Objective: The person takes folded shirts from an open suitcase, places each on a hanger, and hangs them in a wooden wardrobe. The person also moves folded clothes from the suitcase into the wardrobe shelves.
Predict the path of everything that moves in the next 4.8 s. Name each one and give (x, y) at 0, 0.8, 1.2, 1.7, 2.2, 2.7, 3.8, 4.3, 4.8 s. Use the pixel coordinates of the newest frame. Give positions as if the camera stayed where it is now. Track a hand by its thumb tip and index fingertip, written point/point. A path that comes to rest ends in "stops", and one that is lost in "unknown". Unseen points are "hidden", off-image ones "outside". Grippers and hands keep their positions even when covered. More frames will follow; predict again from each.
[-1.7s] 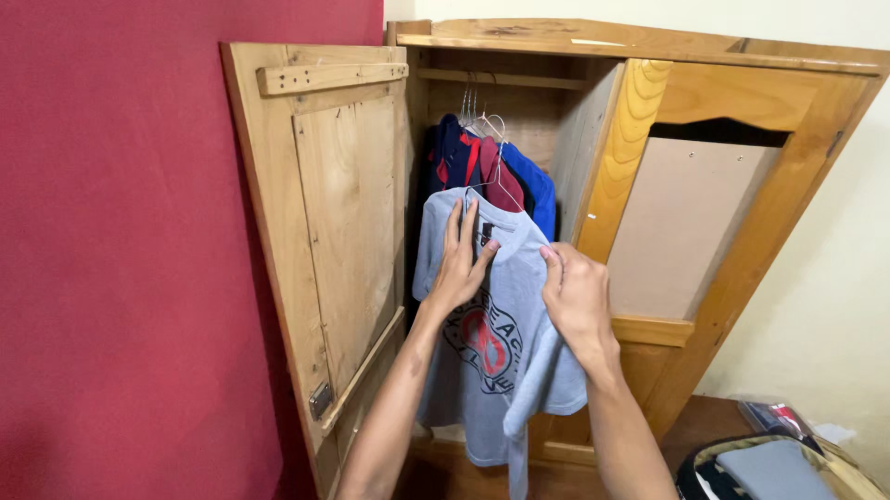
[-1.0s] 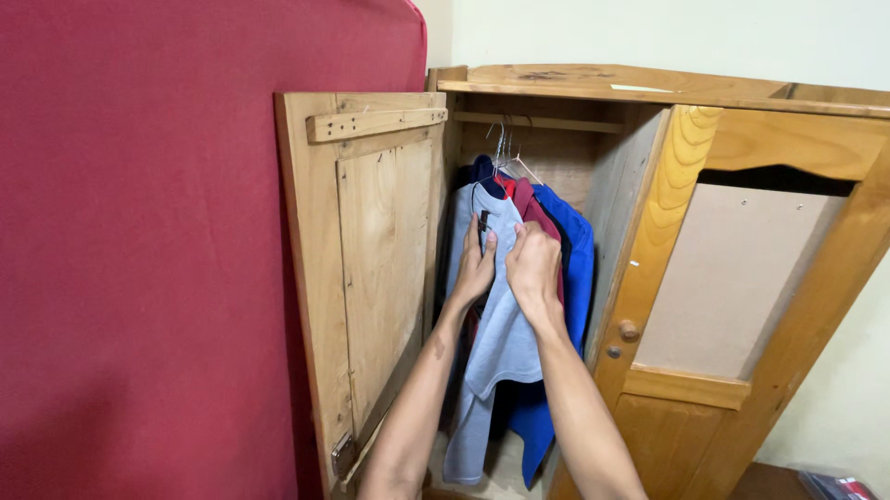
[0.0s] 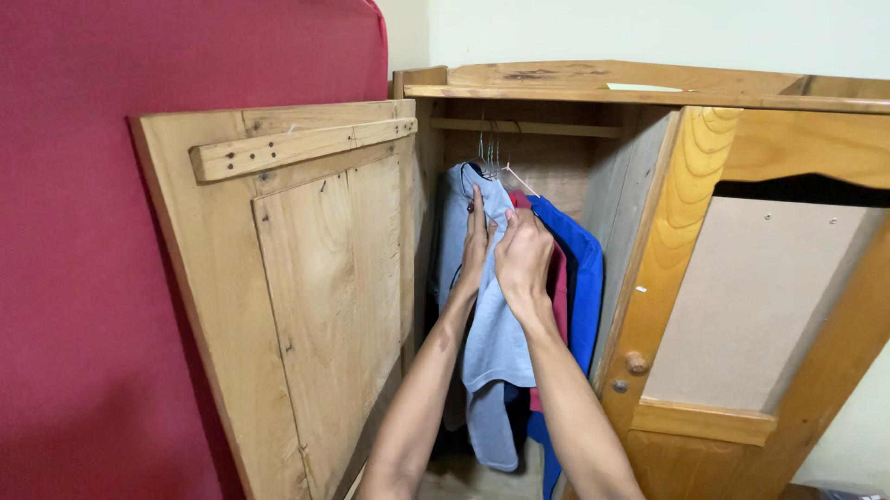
gray printed sweatshirt on wire hanger: (489, 306) (472, 297) (470, 306) (485, 313) (456, 347) stops
left hand: (497, 220)/(472, 189) (485, 282)/(466, 258) (494, 327)/(483, 305) (528, 424)/(504, 397) (539, 459)/(537, 442) outside outside outside outside
right hand: (513, 213)/(512, 217) (499, 247)/(506, 228) (503, 285)/(517, 260) (550, 402)/(551, 406) (553, 497)/(549, 466) outside outside outside outside

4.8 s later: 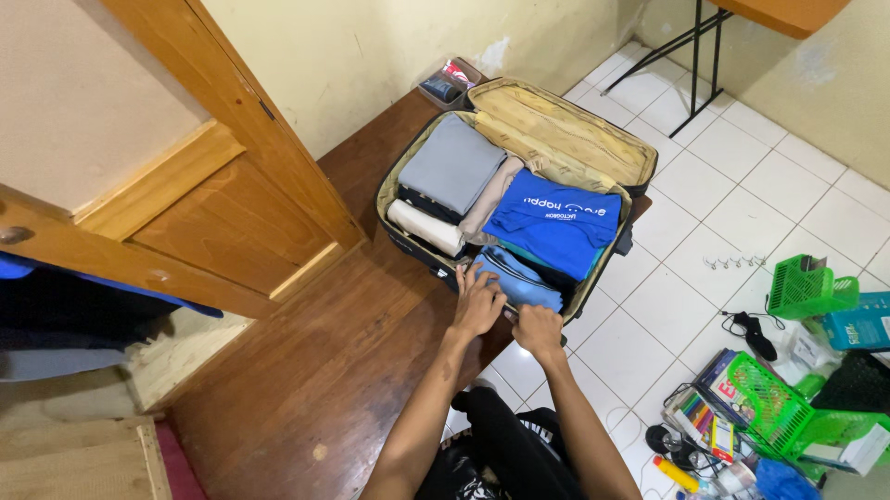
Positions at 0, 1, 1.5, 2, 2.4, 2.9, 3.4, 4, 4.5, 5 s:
all-wood wardrobe door: (76, 461) (76, 461) (76, 461) outside outside outside outside outside outside outside
open suitcase with folded clothes: (503, 208) (423, 266) stops
left hand: (504, 296)/(500, 297) (380, 316)/(381, 305) outside outside outside (110, 435)/(56, 435) (109, 325)/(102, 338) (105, 307)/(100, 319) (150, 303)/(164, 311) (170, 289)/(192, 297)
right hand: (513, 318)/(521, 316) (386, 331)/(381, 316) outside outside outside (110, 435)/(96, 397) (110, 356)/(97, 314) (112, 339)/(105, 296) (151, 334)/(116, 304) (186, 323)/(177, 293)

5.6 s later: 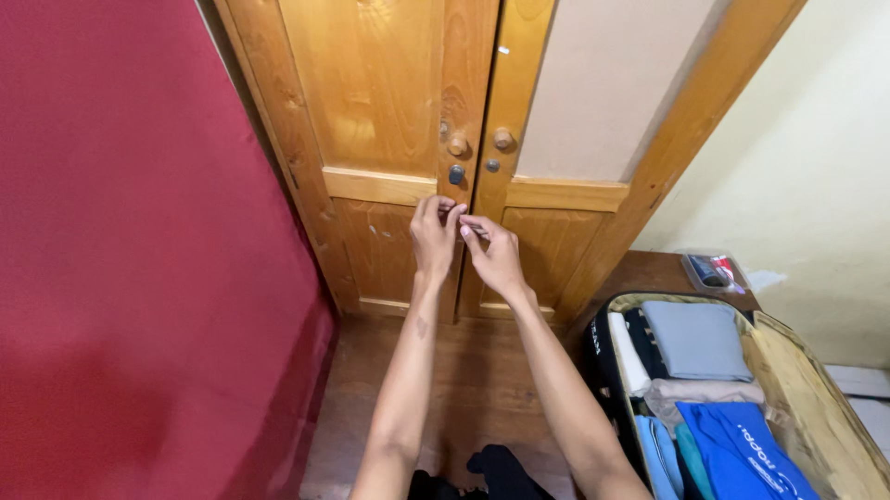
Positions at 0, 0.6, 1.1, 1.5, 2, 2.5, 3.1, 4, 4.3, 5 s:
all-wood wardrobe door: (375, 118) (369, 104) (374, 111) (438, 246) stops
wardrobe door with beige panel: (584, 146) (584, 146) (584, 146) (584, 146) (587, 156) (596, 169) (677, 249) (759, 252) (731, 292) (731, 292)
left hand: (457, 205)/(450, 202) (444, 188)/(440, 192) (443, 200)/(445, 200) (452, 210)/(453, 203) (487, 207)/(474, 182) (509, 238)/(504, 216) (617, 348)/(615, 321) (721, 417)/(735, 403) (745, 481)/(762, 473) (680, 486)/(680, 463)
right hand: (465, 230)/(463, 218) (444, 167)/(456, 172) (466, 165)/(448, 179) (473, 177)/(458, 191) (496, 170)/(515, 138) (512, 216)/(538, 189) (622, 366)/(633, 336) (685, 404)/(699, 389) (694, 449)/(711, 418) (729, 494)/(734, 490)

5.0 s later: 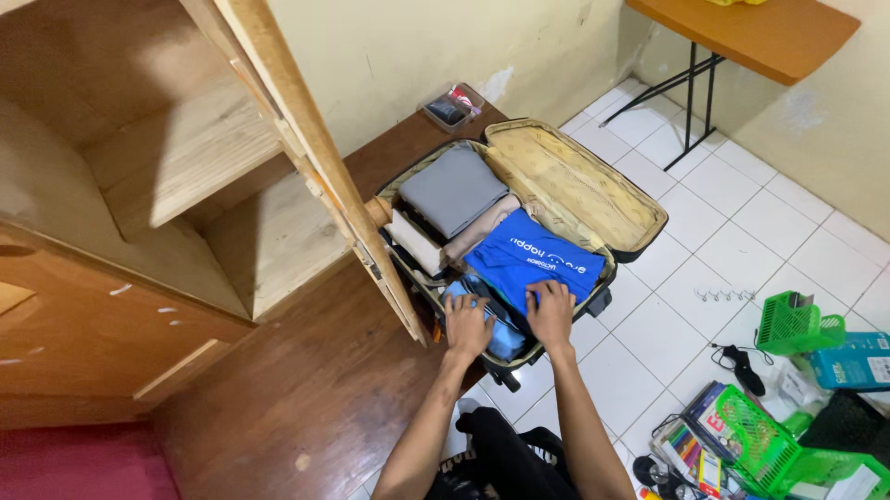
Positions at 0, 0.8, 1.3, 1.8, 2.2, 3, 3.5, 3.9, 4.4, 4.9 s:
open suitcase with folded clothes: (494, 250) (494, 250) (528, 239) (521, 220) (529, 217) (536, 209) (539, 202) (541, 211) (542, 223) (545, 250)
left hand: (498, 316)/(489, 298) (480, 325)/(468, 285) (464, 299)/(438, 272) (439, 291)/(428, 289) (453, 294)/(445, 293) (477, 273)/(454, 257) (512, 262)/(490, 242) (506, 280)/(496, 277) (513, 300)/(504, 295) (518, 332)/(513, 324)
right hand: (526, 294)/(528, 288) (527, 290)/(528, 284) (567, 221)/(579, 203) (554, 209)/(569, 200) (563, 205)/(578, 197) (567, 209)/(583, 198) (577, 213)/(594, 205) (578, 214)/(595, 214) (593, 236)/(612, 237) (603, 266)/(623, 270)

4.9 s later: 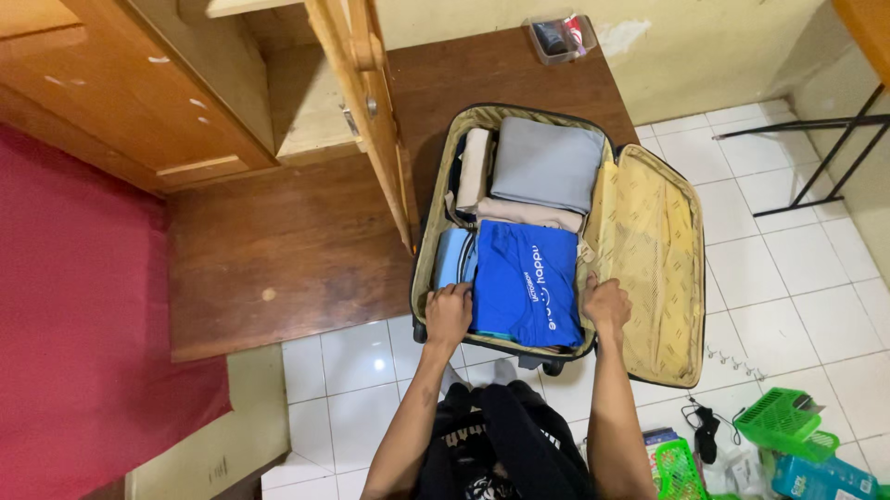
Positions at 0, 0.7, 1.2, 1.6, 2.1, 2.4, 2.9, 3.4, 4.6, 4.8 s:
open suitcase with folded clothes: (517, 229) (514, 247) (513, 278) (506, 292) (464, 314) (419, 321) (337, 327) (302, 314) (217, 298) (178, 299)
left hand: (467, 293)/(467, 284) (460, 329)/(414, 331) (449, 357)/(424, 361) (437, 374)/(413, 372) (375, 375)/(354, 375) (320, 374)/(299, 371) (228, 383)/(212, 383) (207, 392)/(200, 392) (102, 352)/(95, 349) (59, 356)/(51, 352)
right hand: (589, 275)/(608, 288) (579, 296)/(593, 307) (555, 345)/(564, 356) (547, 364)/(558, 377) (487, 393)/(486, 396) (424, 406)/(424, 405) (328, 418)/(341, 415) (293, 414)/(312, 426) (361, 288)/(374, 292) (327, 292)/(339, 300)

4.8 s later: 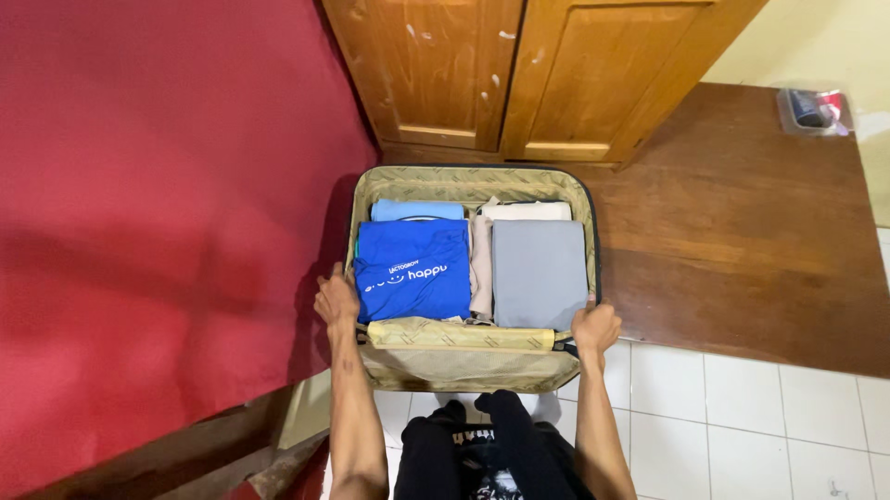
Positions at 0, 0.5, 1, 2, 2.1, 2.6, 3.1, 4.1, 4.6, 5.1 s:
wardrobe door with beige panel: (612, 76) (612, 76) (612, 76) (612, 76) (612, 76) (612, 76) (612, 76) outside (698, 19) (702, 49)
open suitcase with folded clothes: (473, 257) (441, 245) (437, 243) (452, 261) stops
left hand: (350, 270)/(339, 265) (322, 247)/(314, 239) (320, 243)/(312, 237) (503, 279)/(481, 249) (506, 277)/(484, 247) (529, 256)/(521, 223) (530, 129)/(521, 96) (528, 143)/(536, 130) (519, 248)/(529, 201) (514, 250)/(532, 217)
right hand: (590, 297)/(594, 308) (561, 295)/(562, 314) (554, 302)/(554, 317) (562, 317)/(565, 324) (559, 328)/(562, 335) (566, 300)/(581, 313) (548, 141)/(555, 128) (532, 144)/(570, 127) (547, 165)/(585, 146) (573, 191)/(611, 166)

